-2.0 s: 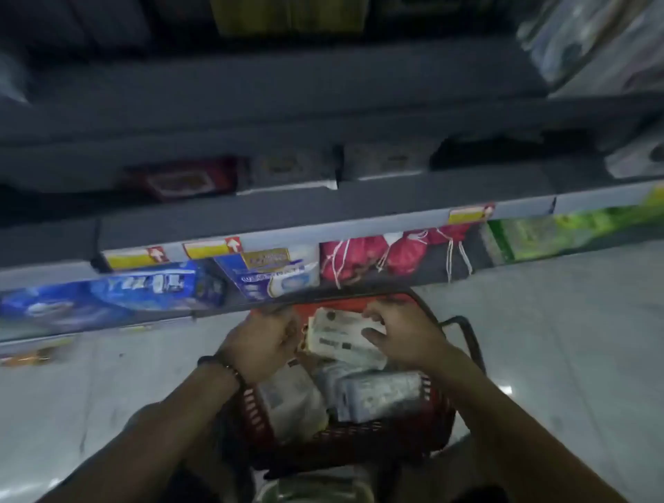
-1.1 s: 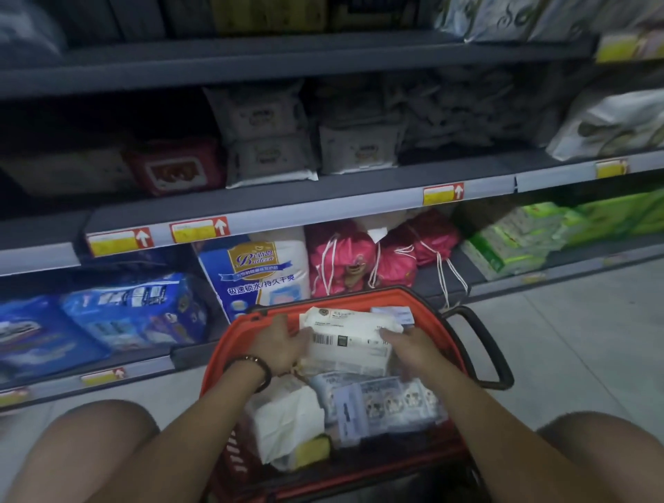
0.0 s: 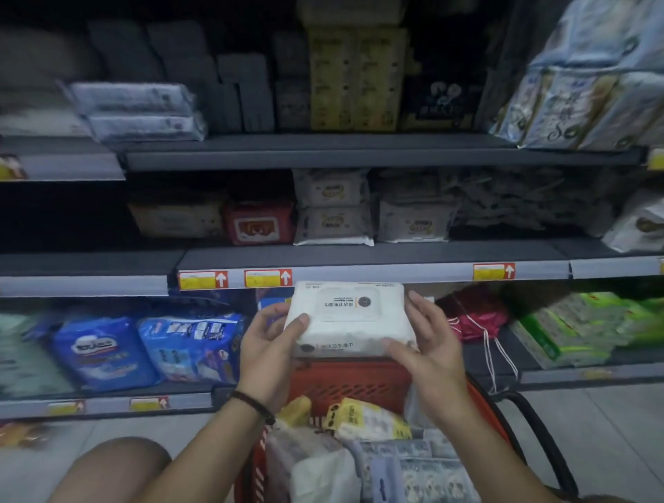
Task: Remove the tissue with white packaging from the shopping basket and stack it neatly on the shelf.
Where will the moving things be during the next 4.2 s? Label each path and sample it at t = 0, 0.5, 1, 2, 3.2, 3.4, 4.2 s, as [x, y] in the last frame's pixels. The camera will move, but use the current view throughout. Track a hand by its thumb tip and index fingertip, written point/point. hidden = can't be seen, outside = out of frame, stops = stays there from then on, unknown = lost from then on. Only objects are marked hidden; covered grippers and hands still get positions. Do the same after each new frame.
white wet-wipe pack: [350, 318] [270, 265] [33, 133] [30, 126] stops
white wet-wipe pack: [324, 475] hidden hidden hidden [305, 468] [319, 445] [353, 426]
left hand: [308, 320]/[294, 313] [202, 269]/[186, 252] outside [15, 165]/outside [282, 434]/[291, 425] [287, 424]/[280, 412] [336, 424]/[323, 400]
right hand: [380, 348]/[403, 301] [284, 311]/[314, 231] [17, 168]/[52, 93] [66, 164]/[84, 142] [296, 477]/[329, 428] [334, 424]/[343, 415] [360, 428]/[369, 410]

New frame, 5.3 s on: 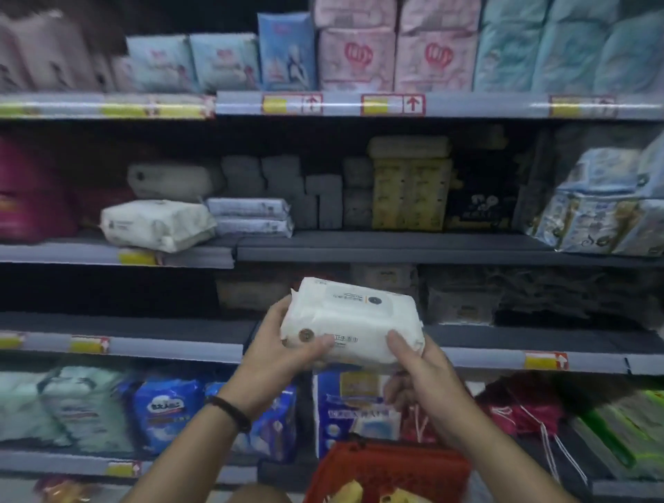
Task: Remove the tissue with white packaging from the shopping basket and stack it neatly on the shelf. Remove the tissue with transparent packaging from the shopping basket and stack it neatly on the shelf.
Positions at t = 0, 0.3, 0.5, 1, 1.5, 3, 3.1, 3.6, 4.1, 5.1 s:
white wet-wipe pack: [353, 323] [232, 255] [163, 206] [152, 189] [140, 183] hidden hidden hidden hidden [131, 186]
transparent pale-blue tissue pack: hidden hidden hidden hidden hidden outside outside outside [467, 455] [383, 349]
transparent pale-blue tissue pack: hidden hidden hidden hidden hidden outside outside [435, 499] [420, 450] [353, 366]
left hand: [332, 340]/[306, 302] [194, 281]/[161, 233] [120, 224]/[83, 191] [119, 185]/[94, 188] [108, 197]/[66, 171] outside outside [414, 483]/[399, 454] [419, 432]/[423, 428] [354, 332]/[341, 326]
right hand: [384, 337]/[385, 331] [253, 264]/[256, 235] [189, 205]/[187, 186] [176, 183]/[183, 180] [179, 185]/[193, 192] outside outside [478, 475]/[471, 494] [462, 487]/[455, 434] [387, 389]/[413, 346]

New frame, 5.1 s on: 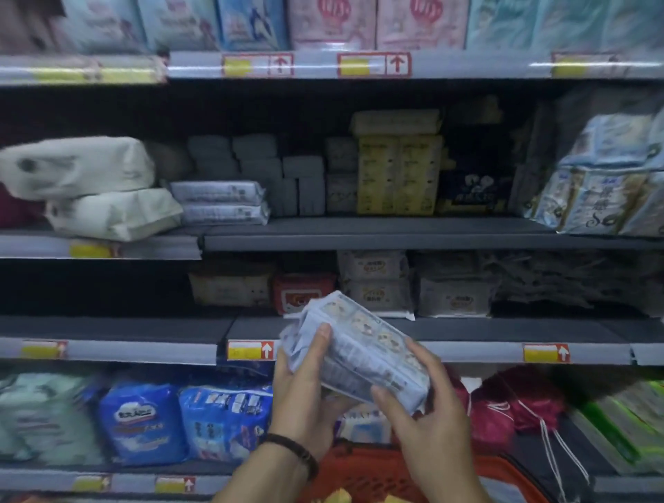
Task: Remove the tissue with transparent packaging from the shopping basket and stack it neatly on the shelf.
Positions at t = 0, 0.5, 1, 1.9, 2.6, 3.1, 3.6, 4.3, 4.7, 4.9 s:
transparent pale-blue tissue pack: [363, 347] [259, 198] [216, 145] [207, 147] stops
transparent pale-blue tissue pack: [330, 368] [229, 233] [202, 168] [210, 173] stops
transparent pale-blue tissue pack: outside outside outside outside outside outside [484, 500] [445, 479] [418, 461] [415, 454]
transparent pale-blue tissue pack: [491, 500] [491, 500] [491, 500] [491, 500] [491, 500] [491, 500] [491, 500] outside [481, 465] [468, 447]
left hand: [332, 329]/[319, 322] [237, 232]/[201, 197] [191, 162]/[162, 121] [240, 231]/[239, 219] outside/[407, 500] outside outside/[457, 499] [412, 451]/[400, 453] [373, 417]/[368, 434] [370, 414]/[372, 432]
right hand: [372, 394]/[401, 343] [258, 231]/[285, 182] [210, 155]/[234, 125] [245, 208]/[251, 179] outside outside [460, 481]/outside outside/[505, 499] [508, 428]/[504, 439] [500, 422]/[490, 433]

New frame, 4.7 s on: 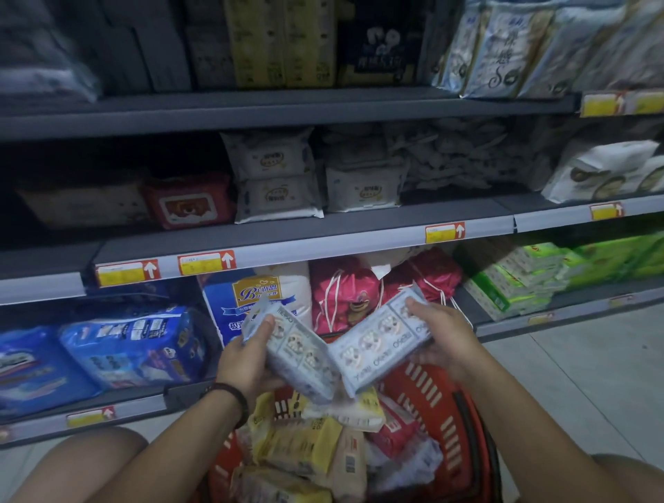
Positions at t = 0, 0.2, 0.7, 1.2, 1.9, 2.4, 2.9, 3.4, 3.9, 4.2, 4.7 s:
transparent pale-blue tissue pack: [295, 351] [291, 344] [288, 329] [330, 374] [271, 313] [179, 197] [155, 80] [166, 75] [149, 76] [149, 78] [160, 81]
transparent pale-blue tissue pack: [380, 339] [367, 326] [351, 313] [351, 356] [286, 277] [191, 144] [108, 8] [147, 23] [131, 26] [131, 32] [139, 37]
left hand: [275, 317]/[275, 334] [271, 315]/[278, 331] [276, 299]/[289, 315] [324, 313]/[323, 320] [234, 275]/[244, 271] [185, 194]/[139, 151] [139, 48]/[102, 67] [140, 69]/[114, 56] [117, 64]/[72, 46] [113, 68]/[72, 47] [248, 269]/[240, 261]
right hand: [404, 304]/[402, 314] [398, 300]/[389, 311] [365, 296]/[366, 295] [341, 298]/[335, 312] [309, 331]/[343, 274] [238, 185]/[263, 150] [153, 21]/[190, 37] [206, 18]/[214, 34] [193, 40]/[205, 56] [187, 39]/[206, 48] [278, 225]/[298, 231]

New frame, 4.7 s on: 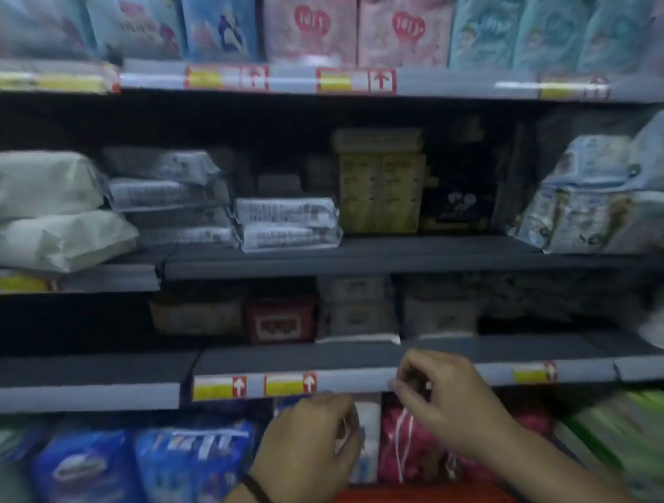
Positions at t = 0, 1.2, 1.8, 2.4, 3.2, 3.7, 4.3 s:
transparent pale-blue tissue pack: hidden outside outside [441, 465] [355, 294] [283, 183] [277, 180]
left hand: [363, 427]/[351, 413] outside outside/[436, 496] outside/[425, 467] [320, 327]/[310, 274] [259, 191]/[251, 176] [299, 278]/[297, 259]
right hand: [391, 381]/[411, 389] outside [469, 490]/[469, 478] [430, 484]/[416, 476] [395, 305]/[408, 278] [303, 182]/[344, 161] [347, 247]/[341, 237]

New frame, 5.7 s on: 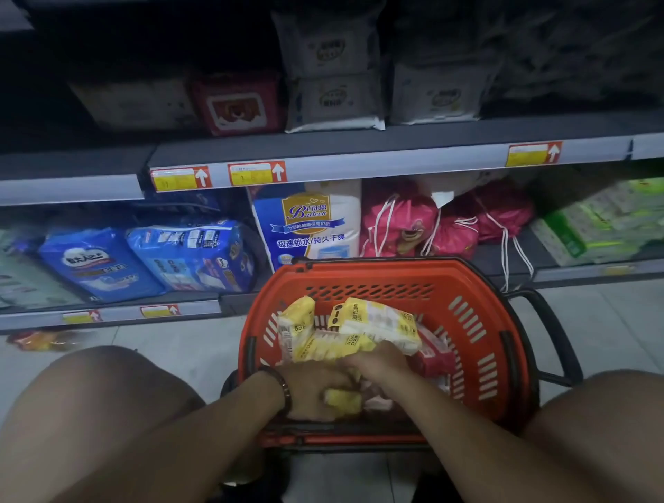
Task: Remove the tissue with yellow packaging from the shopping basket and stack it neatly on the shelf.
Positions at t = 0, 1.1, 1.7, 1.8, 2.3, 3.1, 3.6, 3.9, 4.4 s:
yellow tissue pack: [337, 400] [338, 302] [417, 364] [417, 364] [426, 353] [419, 298] [396, 273] [378, 225] [399, 23]
yellow tissue pack: [334, 347] [439, 279] [416, 310] [413, 310] [378, 278] [351, 296] [351, 258] [342, 247] [334, 69]
left hand: [336, 412]/[354, 387] [301, 253]/[311, 263] [348, 278]/[357, 295] [369, 280]/[367, 299] [358, 277]/[353, 277] [336, 262]/[339, 268] [388, 242]/[366, 239] [355, 199]/[332, 212] [382, 72]/[332, 81]
right hand: [334, 364]/[360, 366] [476, 277]/[464, 275] [435, 296]/[435, 302] [434, 297]/[432, 303] [445, 350]/[429, 317] [425, 266]/[406, 279] [383, 287]/[388, 247] [381, 246]/[444, 193] [436, 98]/[486, 57]

